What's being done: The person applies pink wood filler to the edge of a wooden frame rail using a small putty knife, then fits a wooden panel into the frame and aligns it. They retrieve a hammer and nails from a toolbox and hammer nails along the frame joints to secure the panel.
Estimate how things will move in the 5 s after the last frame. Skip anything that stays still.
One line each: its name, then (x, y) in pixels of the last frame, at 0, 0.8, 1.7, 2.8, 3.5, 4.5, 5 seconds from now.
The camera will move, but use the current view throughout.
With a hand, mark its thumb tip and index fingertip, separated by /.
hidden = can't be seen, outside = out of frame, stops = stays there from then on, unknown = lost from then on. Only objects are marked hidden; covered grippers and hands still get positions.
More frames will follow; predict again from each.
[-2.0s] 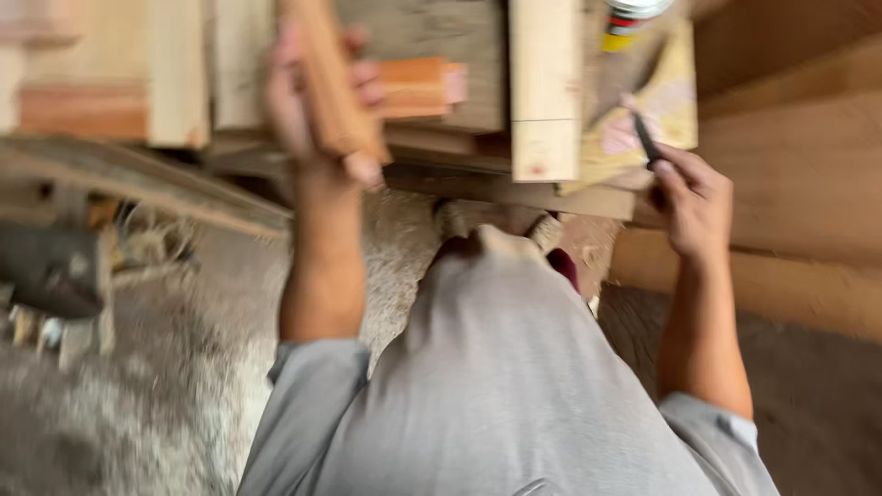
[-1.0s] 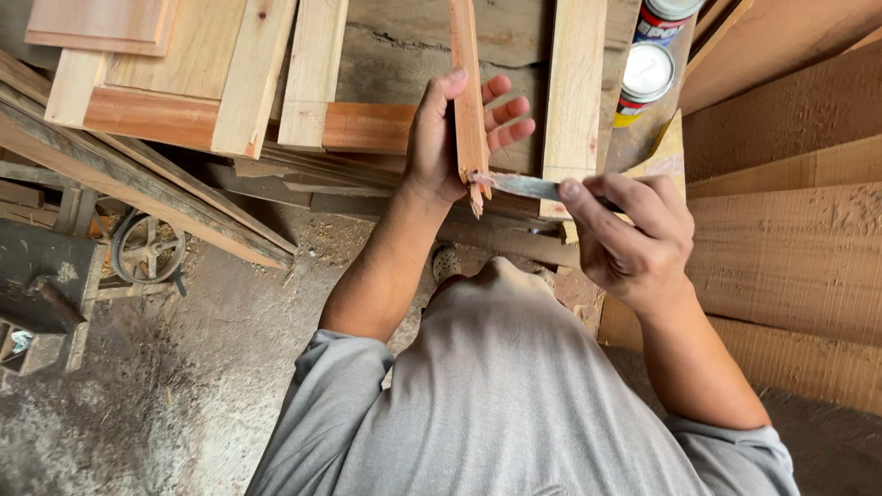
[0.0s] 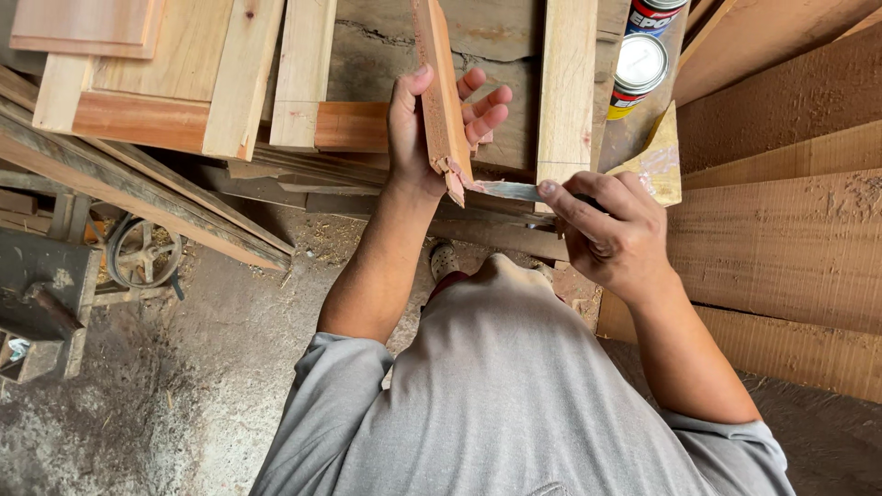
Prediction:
small putty knife: (524, 192) (553, 155) (553, 179) (552, 172) (642, 222) (553, 188) (571, 192)
short reddish wooden rail: (441, 85) (465, 82) (463, 94) (469, 105) (426, 112) (487, 95) (486, 87)
left hand: (423, 68)/(464, 66) (465, 59)/(471, 46) (466, 92)/(439, 29) (464, 94)/(458, 35) (395, 76)/(432, 73) (471, 69)/(488, 45) (466, 60)/(491, 49)
right hand: (573, 211)/(545, 184) (606, 170)/(576, 151) (598, 198)/(579, 176) (598, 184)/(579, 164) (655, 242)/(651, 230) (596, 200)/(578, 180) (612, 213)/(594, 187)

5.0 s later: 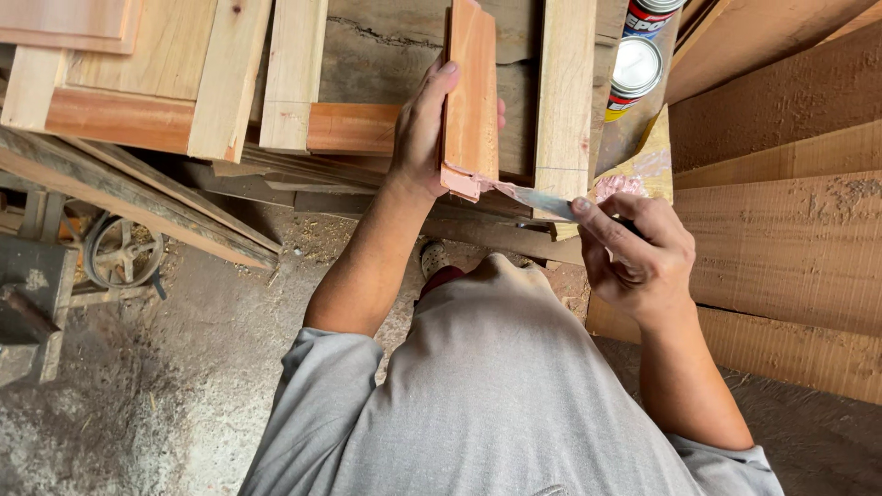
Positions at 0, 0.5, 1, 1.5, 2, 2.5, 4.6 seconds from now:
small putty knife: (551, 204) (543, 196) (548, 196) (647, 214) (600, 230) (590, 224) hidden
short reddish wooden rail: (471, 94) (471, 90) (454, 78) (401, 104) (376, 137) (442, 131) hidden
left hand: (452, 67)/(477, 56) (454, 57)/(486, 59) (439, 48)/(454, 31) (410, 94)/(346, 48) (399, 135)/(349, 105) (448, 133)/(399, 84) unknown
right hand: (590, 225)/(574, 201) (581, 220)/(568, 195) (582, 219)/(575, 193) (653, 235)/(647, 227) (592, 230)/(592, 237) (584, 220)/(587, 237) (451, 224)/(453, 206)

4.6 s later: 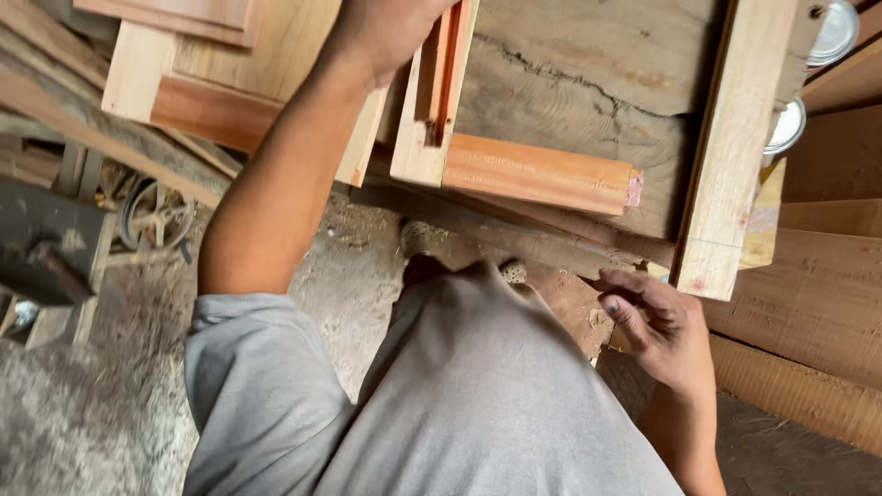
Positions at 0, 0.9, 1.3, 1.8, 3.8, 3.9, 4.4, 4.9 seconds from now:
short reddish wooden rail: hidden outside (753, 48) outside outside outside outside hidden
L-shaped partial wooden frame: (420, 138) (420, 138) (420, 138) (420, 138) (532, 48) (522, 45) (495, 55) (458, 43)
pinkish wooden panel: (179, 17) (179, 17) (179, 17) outside outside outside outside outside
right hand: (607, 298)/(606, 276) (562, 311)/(570, 293) (572, 295)/(576, 277) (562, 245)/(576, 246) (654, 232)/(659, 226) (645, 228)/(649, 212) (604, 229)/(609, 214) (564, 200)/(577, 194)

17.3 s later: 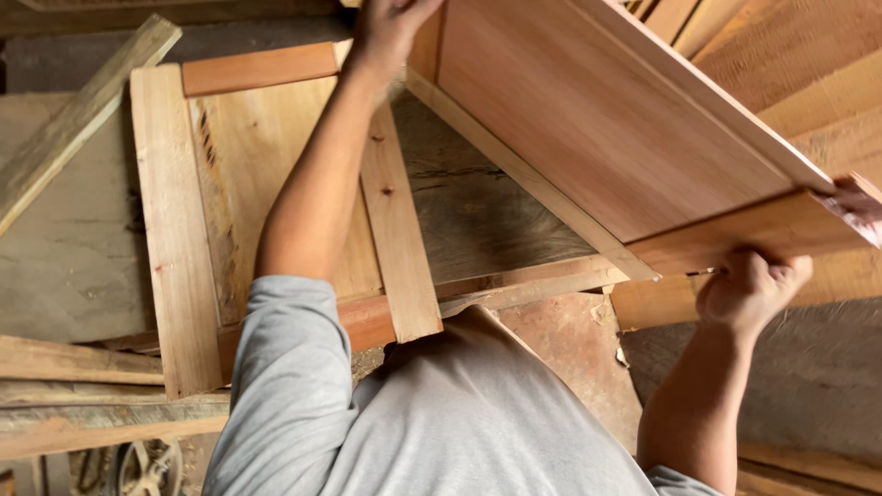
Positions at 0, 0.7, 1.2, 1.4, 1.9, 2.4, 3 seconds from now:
L-shaped partial wooden frame: (524, 179) (557, 246) (603, 249) (529, 199) (524, 179) (526, 176) (530, 174)
pinkish wooden panel: (606, 117) (447, 101) (478, 119) (507, 119) (548, 112) (612, 84) (624, 79)
long pale wooden stile: hidden (655, 148) (680, 137) (813, 133) outside outside outside
right hand: (739, 260)/(741, 266) (685, 213)/(702, 194) (706, 199)/(716, 171) (831, 168)/(796, 145) outside (833, 21)/outside (855, 34)/outside

